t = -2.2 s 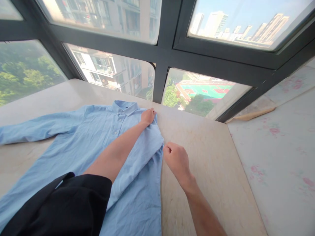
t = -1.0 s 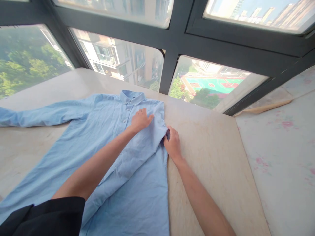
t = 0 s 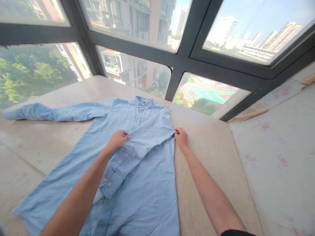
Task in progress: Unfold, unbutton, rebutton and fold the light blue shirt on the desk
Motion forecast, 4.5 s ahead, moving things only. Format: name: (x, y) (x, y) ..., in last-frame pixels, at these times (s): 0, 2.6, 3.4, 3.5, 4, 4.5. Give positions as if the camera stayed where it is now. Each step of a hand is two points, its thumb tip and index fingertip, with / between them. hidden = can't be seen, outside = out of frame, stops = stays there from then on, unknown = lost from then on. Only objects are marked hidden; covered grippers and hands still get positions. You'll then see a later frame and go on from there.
light blue shirt: (123, 161) (125, 151) (124, 151) (125, 151) (127, 152) (129, 145)
left hand: (130, 137)/(129, 138) (176, 140)/(176, 132) (177, 143)/(178, 133) (177, 143)/(178, 133) (169, 122)/(172, 121) (155, 102)/(152, 101)
right hand: (176, 133)/(173, 130) (165, 110)/(166, 111) (166, 107)/(165, 108) (167, 108)/(165, 108) (168, 109)/(167, 108) (168, 110)/(168, 110)

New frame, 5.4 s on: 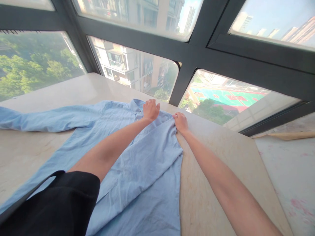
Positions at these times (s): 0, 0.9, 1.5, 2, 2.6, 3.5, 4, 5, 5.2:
light blue shirt: (118, 165) (115, 167) (114, 167) (114, 168) (113, 166) (113, 165) (112, 164) (110, 183) (110, 183)
left hand: (159, 104)/(156, 102) (174, 125)/(176, 120) (174, 126)/(176, 120) (174, 126)/(176, 120) (174, 126)/(177, 119) (176, 125)/(177, 119) (176, 125)/(176, 119) (173, 121)/(169, 119) (165, 116)/(162, 115)
right hand: (174, 116)/(174, 115) (178, 142)/(180, 146) (179, 150)/(184, 152) (185, 151)/(188, 156) (155, 149)/(167, 137) (173, 145)/(177, 136) (181, 153)/(180, 145) (184, 147)/(184, 139) (168, 150)/(172, 140)

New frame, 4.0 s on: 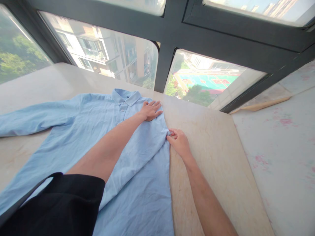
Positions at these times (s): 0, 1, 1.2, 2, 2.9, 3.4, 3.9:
light blue shirt: (102, 157) (102, 174) (102, 174) (102, 174) (102, 174) (86, 154) (96, 153)
left hand: (162, 111)/(162, 105) (158, 107)/(155, 106) (150, 103)/(148, 103) (20, 143)/(24, 137) outside outside outside
right hand: (169, 136)/(168, 129) (170, 130)/(170, 122) (156, 135)/(159, 125) (158, 137)/(162, 128) (134, 159)/(130, 148) unknown

